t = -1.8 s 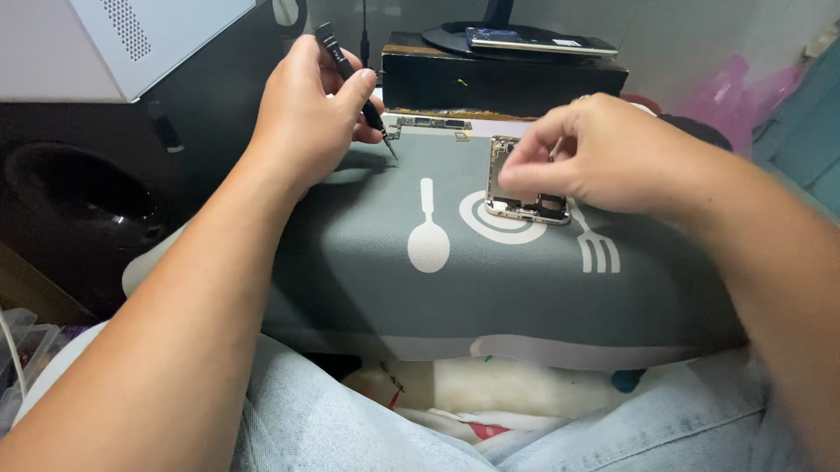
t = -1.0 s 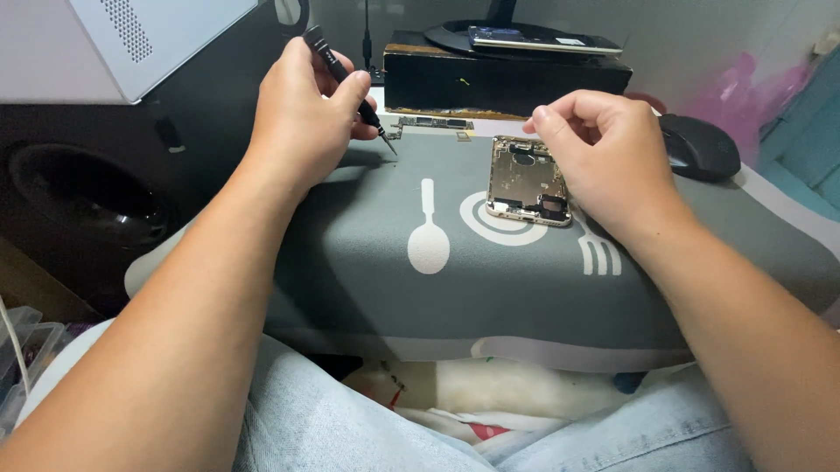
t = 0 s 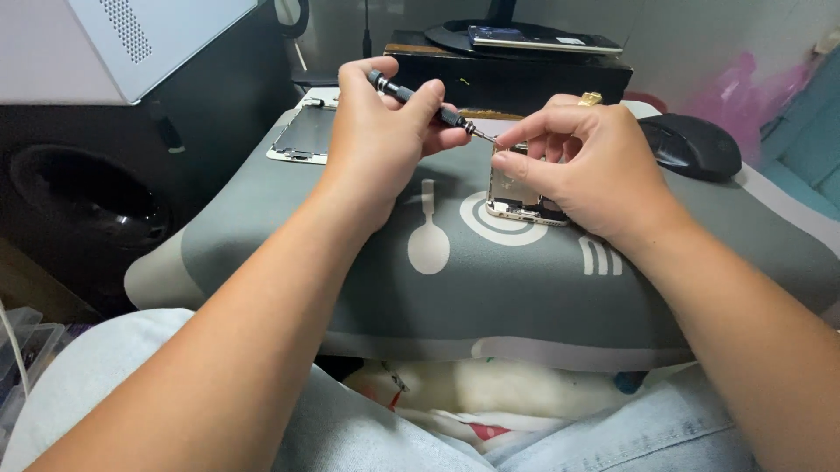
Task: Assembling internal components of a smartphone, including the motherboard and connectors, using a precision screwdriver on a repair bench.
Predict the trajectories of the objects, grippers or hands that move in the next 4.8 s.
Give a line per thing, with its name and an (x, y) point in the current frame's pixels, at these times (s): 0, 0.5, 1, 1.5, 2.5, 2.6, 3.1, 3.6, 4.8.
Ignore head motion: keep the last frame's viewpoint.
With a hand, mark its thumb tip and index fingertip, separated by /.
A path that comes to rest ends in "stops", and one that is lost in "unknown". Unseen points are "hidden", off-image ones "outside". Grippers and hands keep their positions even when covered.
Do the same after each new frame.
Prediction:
black precision screwdriver: (430, 108) (434, 112) (436, 108) (430, 101) (469, 118) (469, 119) (497, 123) stops
left hand: (434, 84)/(398, 68) (438, 90)/(402, 73) (445, 85)/(411, 63) (437, 79)/(403, 51) (488, 101)/(479, 40) (486, 101)/(480, 37) (510, 101)/(532, 30) (549, 95)/(548, 40) (514, 98)/(539, 34)
right hand: (493, 160)/(496, 150) (493, 159)/(504, 159) (497, 165)/(511, 171) (520, 167)/(517, 171) (510, 203)/(515, 206) stops

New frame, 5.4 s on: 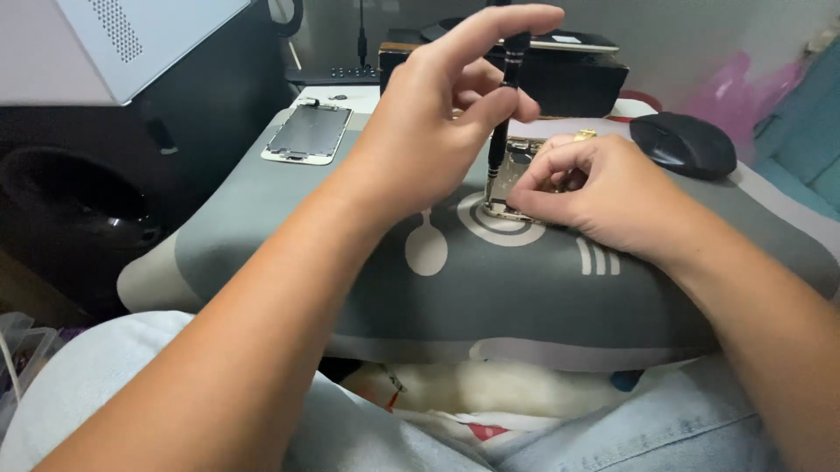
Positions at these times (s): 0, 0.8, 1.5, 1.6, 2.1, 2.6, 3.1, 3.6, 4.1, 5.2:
black precision screwdriver: (504, 111) (353, 53) hidden hidden hidden hidden hidden (372, 95) (426, 113) (473, 125)
gold open phone housing: (524, 180) (524, 180) (541, 185) (542, 186) (542, 186) (542, 186) (542, 186) (511, 191) stops
narrow phone motherboard: hidden (432, 121) (432, 121) (432, 121) (432, 121) (474, 107) (469, 92) (444, 104) (474, 159) hidden
left hand: (498, 105)/(560, 25) (340, 24)/outside (300, 39)/(349, 26) (301, 42)/(353, 26) (324, 50)/(368, 50) (439, 117)/(439, 85) (439, 122)/(431, 109) (424, 130)/(408, 135) (446, 169)/(437, 175) (467, 170)/(483, 182)
right hand: (511, 201)/(517, 210) (585, 134)/(570, 136) (567, 212)/(529, 149) (514, 166)/(491, 135) (459, 128)/(466, 127) (517, 104)/(521, 108) (521, 124)/(527, 57) (483, 207)/(465, 171) (486, 212)/(456, 206) (498, 212)/(473, 202)

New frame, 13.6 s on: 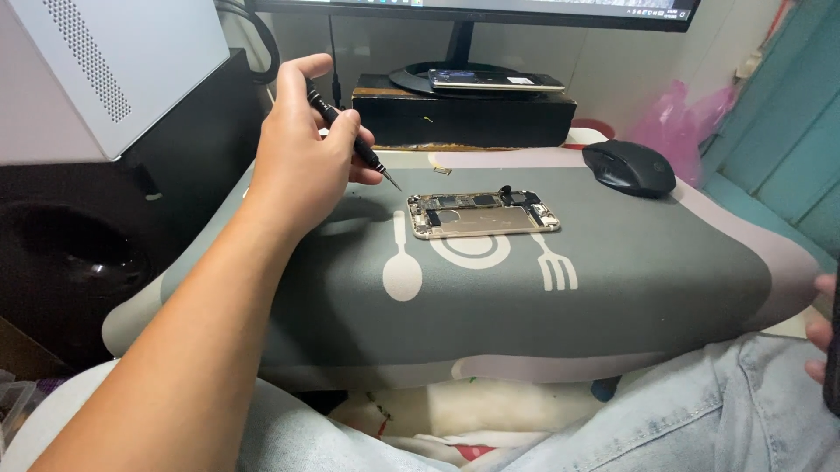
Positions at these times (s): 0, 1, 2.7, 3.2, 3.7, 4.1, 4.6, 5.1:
black precision screwdriver: (352, 136) (351, 138) (350, 143) (352, 139) (363, 151) (308, 123) (357, 131) (396, 140)
small gold SIM tray: (442, 170) (442, 170) (442, 170) (442, 170) (442, 170) (442, 170) (439, 175) (426, 164)
left hand: (350, 115)/(332, 67) (349, 114)/(331, 67) (346, 118)/(327, 72) (351, 116)/(327, 71) (378, 140)/(370, 88) (300, 98)/(283, 60) (381, 130)/(385, 132) (423, 157)/(416, 156)

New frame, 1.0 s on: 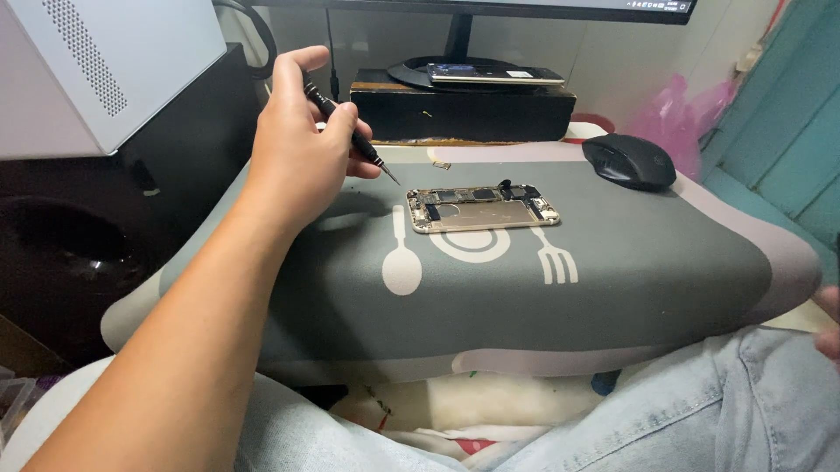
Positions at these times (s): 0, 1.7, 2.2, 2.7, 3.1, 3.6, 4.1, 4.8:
black precision screwdriver: (349, 132) (348, 137) (350, 133) (361, 145) (306, 117) (355, 125) (395, 134) (387, 136)
small gold SIM tray: (442, 165) (442, 165) (442, 165) (442, 165) (442, 165) (438, 170) (424, 158) (424, 154)
left hand: (346, 107)/(328, 60) (344, 111)/(324, 65) (349, 110)/(324, 64) (376, 133)/(367, 81) (297, 92)/(279, 52) (380, 124)/(384, 126) (422, 151)/(415, 150) (416, 146)/(420, 149)

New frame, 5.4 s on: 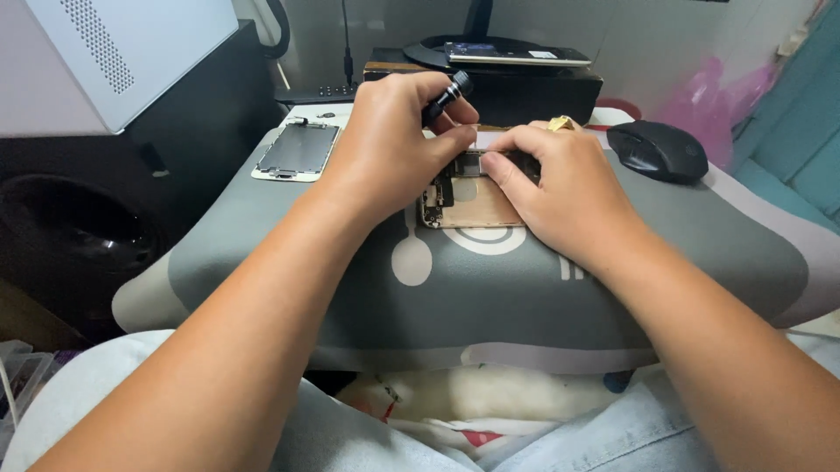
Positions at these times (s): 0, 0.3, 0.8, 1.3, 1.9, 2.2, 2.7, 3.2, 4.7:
black precision screwdriver: (432, 110) (438, 106) (431, 100) (438, 103) (431, 106) (449, 106) (428, 106) (456, 107) (318, 55)
small gold SIM tray: (475, 128) (485, 126) (484, 122) (497, 125) (496, 119) (510, 120) (489, 119) (514, 127) hidden
left hand: (468, 130)/(470, 131) (480, 131)/(480, 128) (478, 129)/(473, 123) (485, 125)/(488, 125) (479, 125)/(473, 128) (497, 126)/(468, 130) (473, 122)/(441, 129) (526, 127)/(475, 131) (349, 28)/(382, 83)
right hand: (489, 159)/(487, 165) (488, 157)/(496, 154) (489, 153)/(502, 154) (493, 153)/(507, 150) (492, 149)/(512, 146) (491, 149)/(509, 141) (492, 150)/(513, 146) (491, 148)/(514, 141) (501, 150)/(497, 145)

